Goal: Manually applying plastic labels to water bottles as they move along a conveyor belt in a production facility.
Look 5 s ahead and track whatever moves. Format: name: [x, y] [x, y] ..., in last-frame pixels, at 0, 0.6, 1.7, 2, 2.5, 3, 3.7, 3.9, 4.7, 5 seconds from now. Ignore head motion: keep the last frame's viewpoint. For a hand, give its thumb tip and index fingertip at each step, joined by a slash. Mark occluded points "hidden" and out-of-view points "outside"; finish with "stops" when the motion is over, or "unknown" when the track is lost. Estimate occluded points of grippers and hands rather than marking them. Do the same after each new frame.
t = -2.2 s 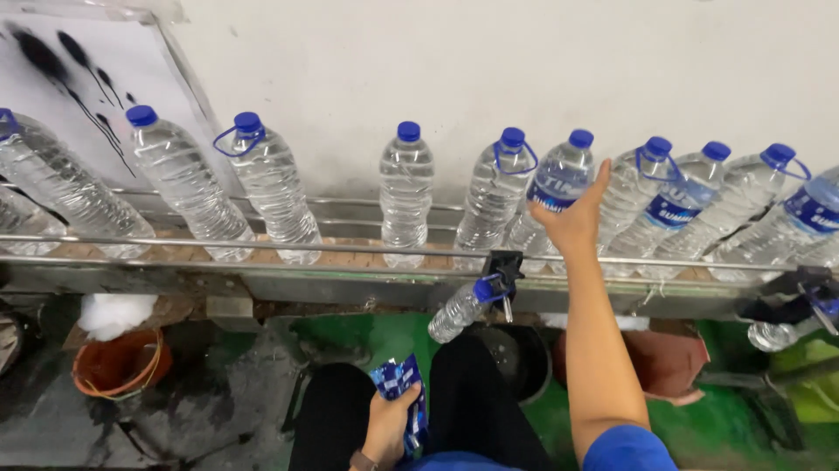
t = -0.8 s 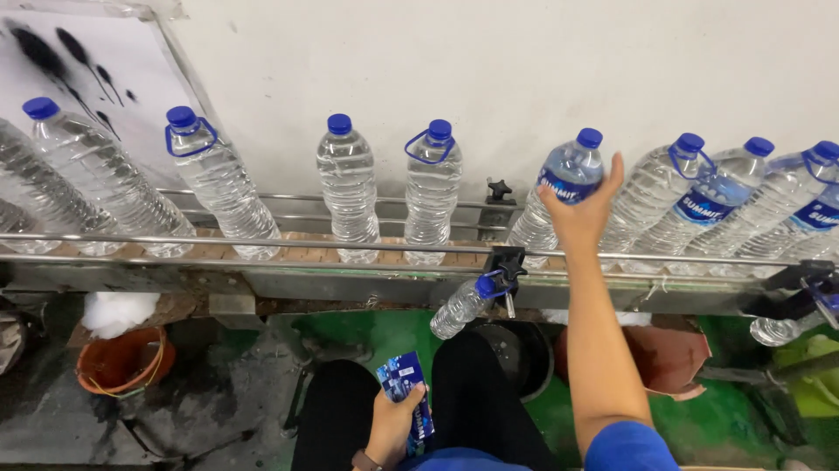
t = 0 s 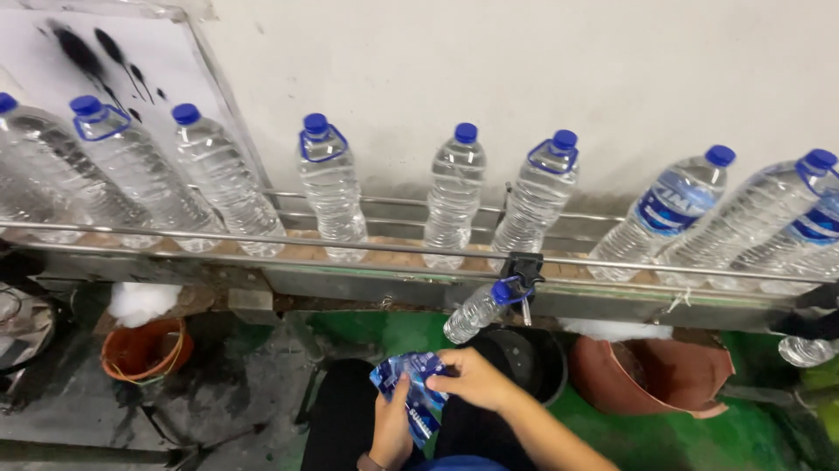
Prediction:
stack of blue plastic labels: [404, 390] [416, 387] [422, 391] [409, 381] [423, 377] [421, 355] [422, 359] [434, 364] [429, 374] [406, 369]
blue plastic sleeve label: [425, 373] [506, 155] [639, 189] [809, 201] [809, 201] [809, 201] [809, 201] [809, 201] hidden hidden
blue plastic sleeve label: hidden hidden hidden [433, 374] [498, 119] [552, 180] [762, 199] stops
blue plastic sleeve label: hidden hidden hidden hidden hidden hidden [522, 131] [497, 122] [791, 186] [791, 186]
left hand: [405, 375]/[412, 366] [430, 384]/[431, 383] [431, 380]/[428, 376] [417, 371]/[420, 365] [438, 375]/[436, 373] [436, 344]/[431, 337] [431, 349]/[435, 339] [450, 357]/[453, 355] [439, 359]/[436, 357] [405, 350]/[412, 340]
right hand: [426, 384]/[425, 378] [496, 176]/[530, 122] [583, 221]/[681, 187] [430, 393]/[425, 386] [489, 136]/[497, 121] [520, 203]/[593, 157] [505, 159]/[512, 166] [486, 138]/[501, 117] [533, 225]/[622, 188] [427, 360]/[420, 355]

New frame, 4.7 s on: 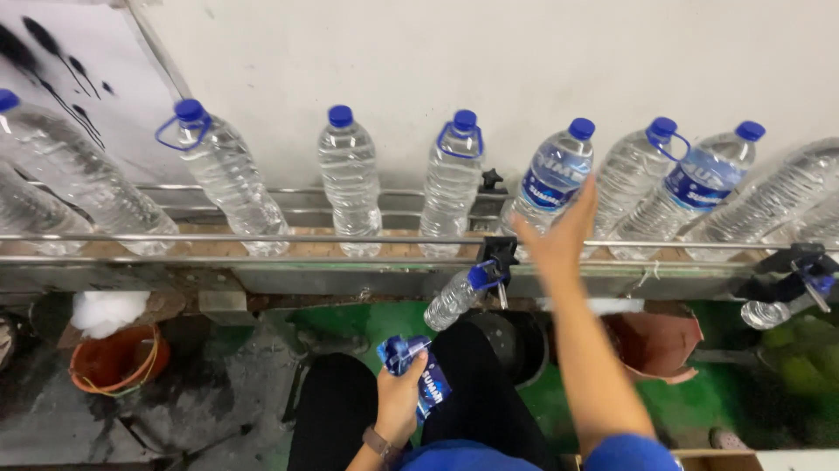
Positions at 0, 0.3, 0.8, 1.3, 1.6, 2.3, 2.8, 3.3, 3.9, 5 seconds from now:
stack of blue plastic labels: [413, 369] [390, 365] [402, 369] [402, 373] [384, 370] [405, 372] [408, 371] [393, 371] [408, 380] [387, 374]
blue plastic sleeve label: hidden [408, 350] [406, 126] [471, 181] [608, 171] [608, 171] [608, 171] [608, 171] [608, 171] hidden
blue plastic sleeve label: hidden hidden hidden hidden hidden [461, 144] [531, 160] [612, 173] stops
blue plastic sleeve label: hidden hidden hidden hidden hidden hidden hidden hidden [409, 134] [541, 177]
left hand: [423, 353]/[419, 352] [387, 346]/[395, 336] [415, 360]/[414, 353] [411, 358]/[407, 354] [393, 351]/[392, 345] [419, 365]/[418, 362] [421, 363]/[424, 363] [399, 355]/[399, 353] [417, 371]/[417, 360] [394, 355]/[398, 349]
right hand: [509, 215]/[596, 175] [410, 357]/[402, 351] [426, 139]/[436, 112] [464, 200]/[532, 154] [393, 372]/[391, 339] [461, 177]/[471, 124] [509, 188]/[588, 134] [404, 378]/[400, 339] [410, 156]/[417, 132] [402, 373]/[402, 363]

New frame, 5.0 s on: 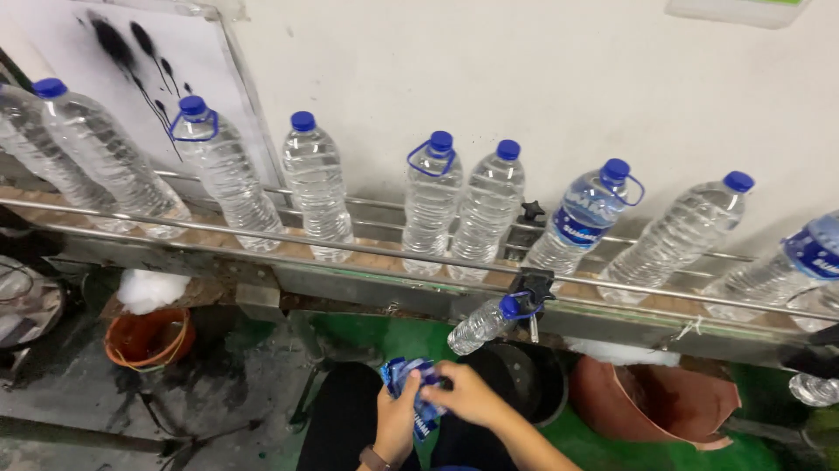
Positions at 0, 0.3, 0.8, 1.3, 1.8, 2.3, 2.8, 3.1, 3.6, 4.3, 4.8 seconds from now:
stack of blue plastic labels: [406, 390] [413, 394] [420, 397] [423, 397] [403, 394] [415, 396] [415, 396] [421, 399] [401, 400] [403, 391] [411, 399]
blue plastic sleeve label: [426, 381] [485, 257] [523, 173] [576, 204] [696, 233] [696, 233] [696, 233] [696, 233] [696, 233] hidden hidden
blue plastic sleeve label: hidden hidden hidden hidden [422, 374] [475, 165] [527, 195] [555, 207] [713, 228] stops
blue plastic sleeve label: hidden hidden hidden hidden hidden hidden hidden hidden [428, 386] [512, 166] [554, 205]
left hand: [416, 372]/[420, 367] [416, 375]/[426, 376] [432, 388]/[436, 386] [437, 389]/[435, 387] [405, 374]/[409, 366] [427, 390]/[427, 388] [427, 391]/[423, 384] [427, 387]/[427, 381] [405, 381]/[409, 370] [415, 387]/[417, 384] [421, 390]/[416, 382]
right hand: [422, 392]/[422, 382] [474, 288]/[470, 279] [507, 186]/[568, 117] [533, 223]/[624, 188] [426, 383]/[427, 386] [456, 181]/[468, 150] [498, 210]/[570, 166] [523, 230]/[597, 184] [423, 388]/[430, 390] [486, 189]/[518, 126] [521, 222]/[602, 191]

